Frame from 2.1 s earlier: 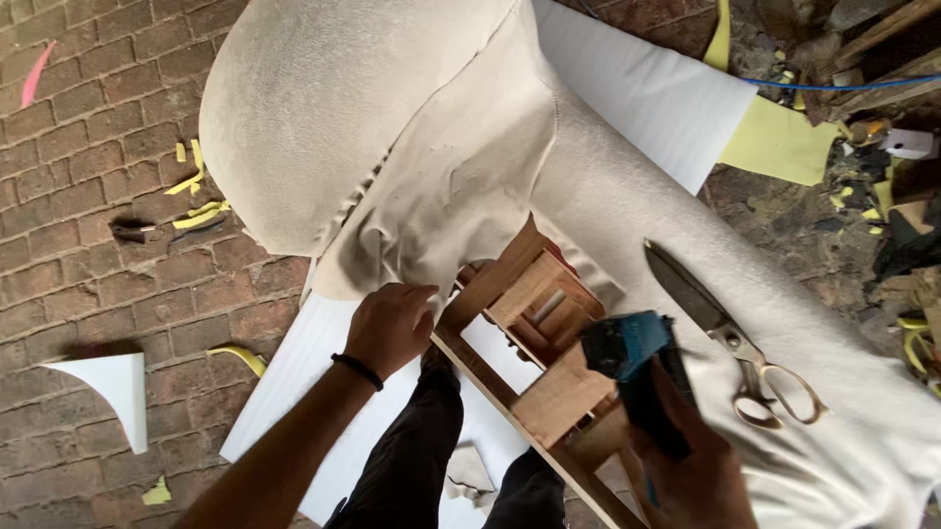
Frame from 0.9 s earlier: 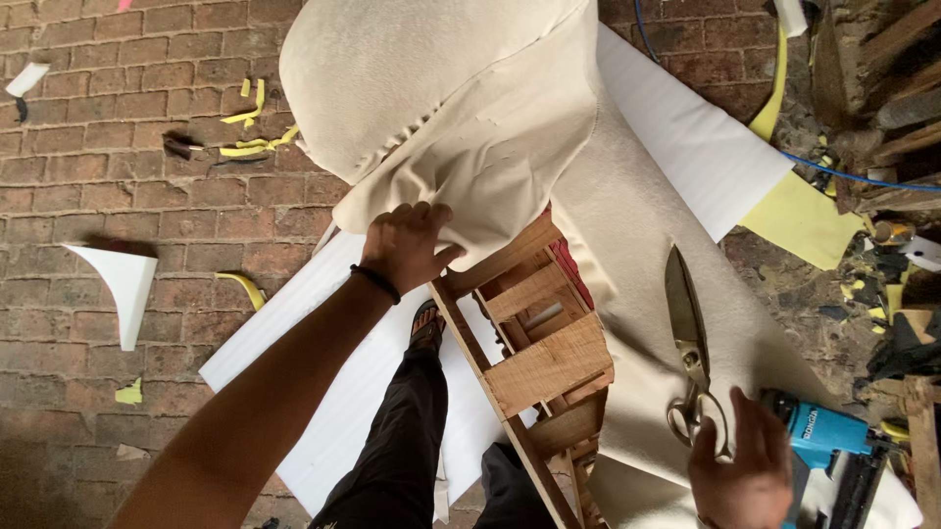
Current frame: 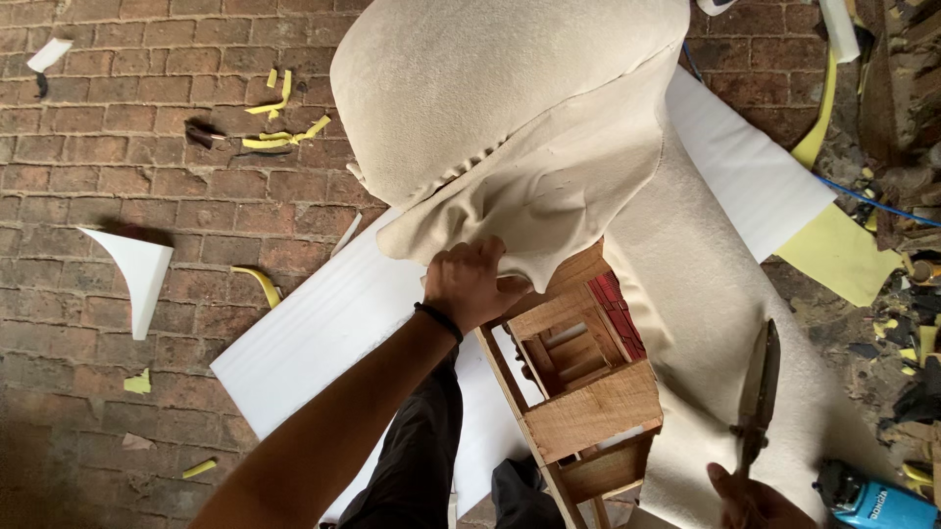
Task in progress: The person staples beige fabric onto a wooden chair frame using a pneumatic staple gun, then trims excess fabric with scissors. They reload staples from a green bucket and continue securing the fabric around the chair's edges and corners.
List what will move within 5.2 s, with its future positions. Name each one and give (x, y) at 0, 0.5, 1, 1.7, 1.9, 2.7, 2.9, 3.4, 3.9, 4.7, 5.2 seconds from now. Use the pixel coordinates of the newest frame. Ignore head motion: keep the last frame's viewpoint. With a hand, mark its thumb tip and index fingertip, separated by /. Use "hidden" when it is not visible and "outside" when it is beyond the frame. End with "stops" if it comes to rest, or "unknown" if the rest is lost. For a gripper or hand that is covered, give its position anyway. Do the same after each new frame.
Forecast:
large metal scissors: (754, 423) (579, 385) (569, 321) (543, 285) (554, 293) (537, 262) (532, 261) (531, 257) (623, 250) (538, 206) (536, 209)
left hand: (515, 276)/(494, 263) (508, 275)/(504, 267) (517, 297)/(521, 286) (520, 296)/(515, 292) (521, 309)/(514, 300) (529, 334)/(513, 325) (538, 338)/(524, 326) (518, 329)/(519, 318) (462, 211)/(423, 183) (560, 265)/(557, 243) (557, 271)/(557, 257)
right hand: (720, 481)/(733, 486) (590, 441)/(592, 445) (586, 379)/(607, 389) (563, 343)/(580, 351) (567, 344)/(594, 357) (564, 305)/(571, 315) (556, 297)/(561, 305) (542, 303)/(554, 311) (658, 282)/(719, 296) (609, 249)/(669, 228) (612, 260)/(672, 243)

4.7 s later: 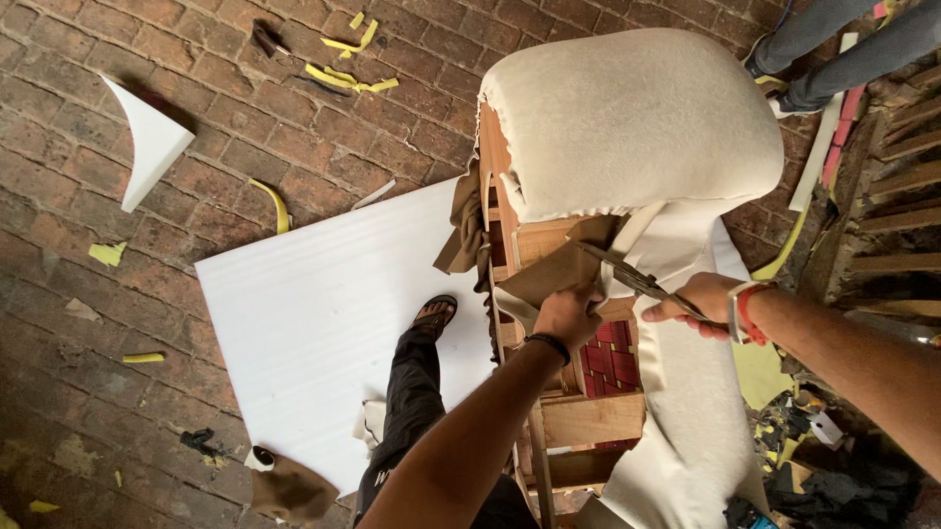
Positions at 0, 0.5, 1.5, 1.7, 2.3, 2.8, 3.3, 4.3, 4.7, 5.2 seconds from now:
blue pneumatic staple gun: (750, 519) (750, 519) (750, 519) (750, 519) (750, 519) (750, 519) (750, 519) (701, 514) (713, 525) outside
large metal scissors: (641, 282) (639, 280) (638, 314) (645, 359) outside outside outside outside outside outside
beige fabric offcut with brown backing: hidden hidden (518, 302) (478, 298) (382, 273) stops
left hand: (594, 313)/(598, 296) (588, 315)/(593, 305) (486, 326)/(492, 322) (385, 263)/(378, 253) (542, 386)/(550, 361) (601, 450)/(606, 435) (635, 516)/(640, 505) outside/(636, 518) outside/(647, 497) outside
right hand: (641, 317)/(689, 320) (639, 325)/(687, 330) (612, 326)/(656, 336) (596, 345)/(615, 371) outside outside outside outside outside outside

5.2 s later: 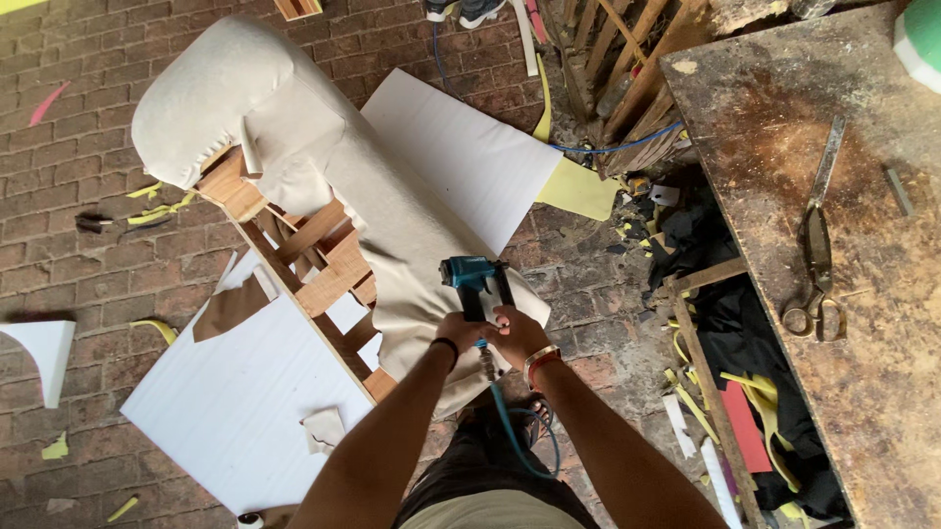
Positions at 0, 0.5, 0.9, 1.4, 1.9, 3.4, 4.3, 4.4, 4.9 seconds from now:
blue pneumatic staple gun: (475, 289) (597, 249) (753, 219) (736, 212) (736, 212) hidden hidden hidden hidden
wooden chair frame with beige fabric: (341, 209) (341, 209) (341, 209) (341, 209) (341, 209) (337, 207) (321, 239) (319, 253) (345, 227)
left hand: (497, 324)/(484, 327) (609, 325)/(585, 295) (643, 344)/(635, 326) (527, 360)/(513, 351) (467, 360)/(451, 350) (449, 378)/(399, 385) (475, 367)/(447, 390) (476, 385)/(451, 408) (492, 357)/(474, 371)
right hand: (485, 332)/(498, 312) (582, 286)/(590, 272) (710, 237)/(730, 238) (653, 218)/(666, 201) (512, 313)/(510, 294) (513, 333)/(497, 306) (511, 271)/(521, 291) (505, 277)/(513, 294) (516, 260)/(526, 259)

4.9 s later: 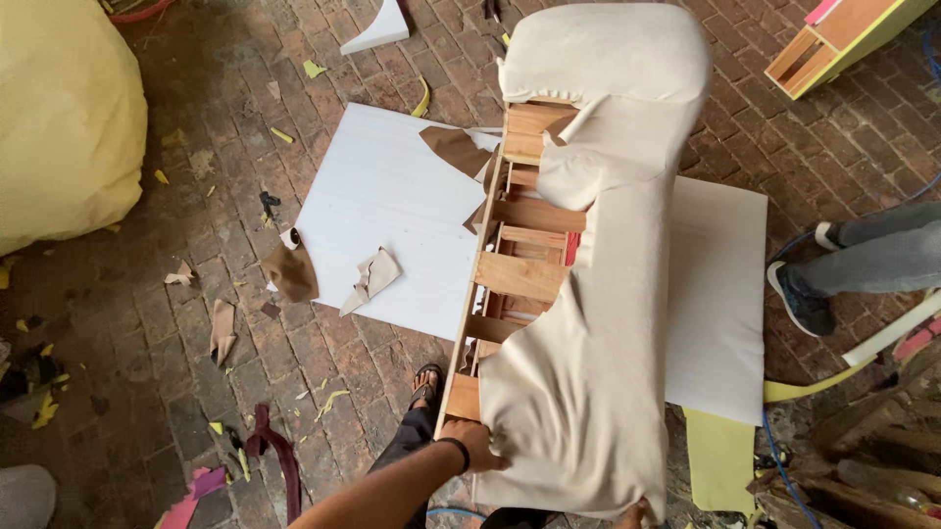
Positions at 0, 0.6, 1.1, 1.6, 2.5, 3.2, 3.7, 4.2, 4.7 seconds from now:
wooden chair frame with beige fabric: (588, 257) (594, 242) (598, 226) (596, 233) (600, 280) (596, 266) (546, 209) (508, 148) (516, 92)
left hand: (507, 472)/(484, 448) (506, 442)/(491, 429) (492, 244)/(494, 246) (521, 205)/(519, 193) (563, 200)/(560, 202) (521, 196)/(529, 190) (423, 180)/(434, 155) (404, 163)/(386, 127) (445, 120)/(457, 110)
right hand: (623, 460)/(628, 468) (556, 424)/(599, 391) (527, 287)/(546, 273) (542, 317)/(552, 322) (546, 374)/(543, 401) (557, 334)/(556, 350) (568, 255)/(566, 285) (543, 168)/(553, 188) (467, 114)/(469, 135)

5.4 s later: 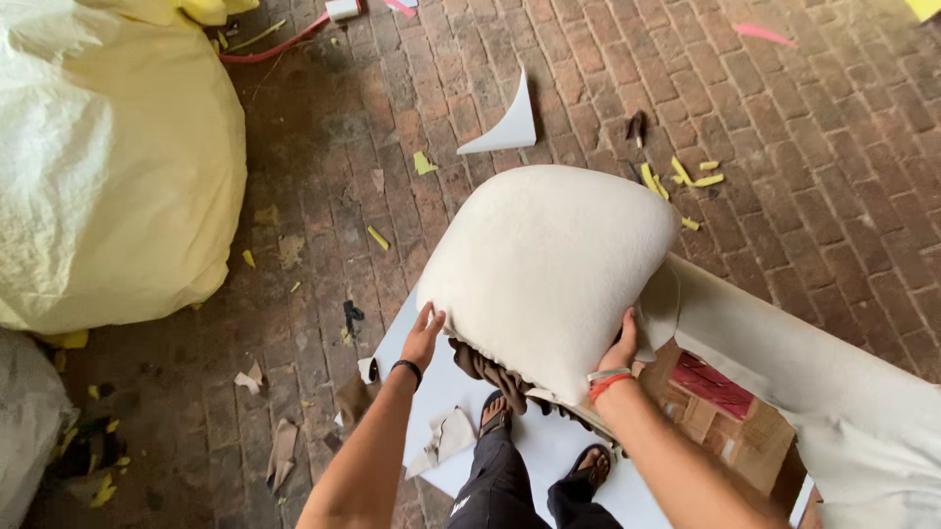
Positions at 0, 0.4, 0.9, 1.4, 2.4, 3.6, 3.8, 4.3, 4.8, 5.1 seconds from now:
wooden chair frame with beige fabric: (669, 345) (626, 321) (638, 348) (806, 441) outside outside outside outside stops
left hand: (444, 310)/(430, 299) (390, 254)/(364, 234) (399, 266)/(390, 235) outside outside outside outside outside outside outside
right hand: (631, 311)/(598, 301) (723, 280)/(666, 272) (841, 392)/(777, 362) outside outside outside outside outside outside outside

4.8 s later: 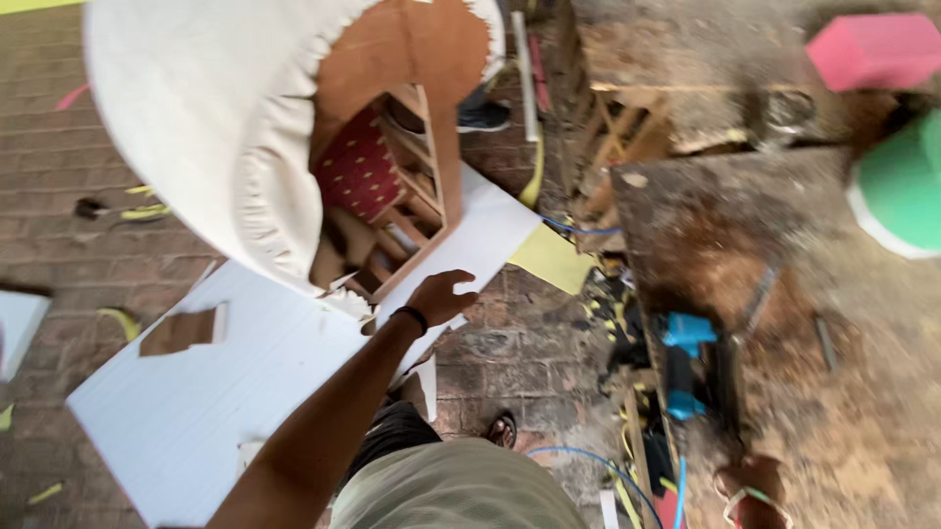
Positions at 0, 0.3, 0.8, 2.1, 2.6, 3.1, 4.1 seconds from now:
large metal scissors: (737, 419) (650, 331) (497, 177) (281, 77) (259, 91) (241, 106) (213, 112)
left hand: (475, 297)/(471, 278) (366, 227)/(360, 214) (297, 135)/(321, 132) (304, 114)/(318, 123) (326, 117)/(335, 140) (370, 127)/(373, 137) (248, 179)/(235, 196)
right hand: (726, 443)/(737, 444) (651, 300)/(661, 304) (522, 205)/(530, 208) (324, 75)/(341, 47) (297, 87)/(313, 43) (277, 100)/(297, 60) (241, 104)/(262, 59)

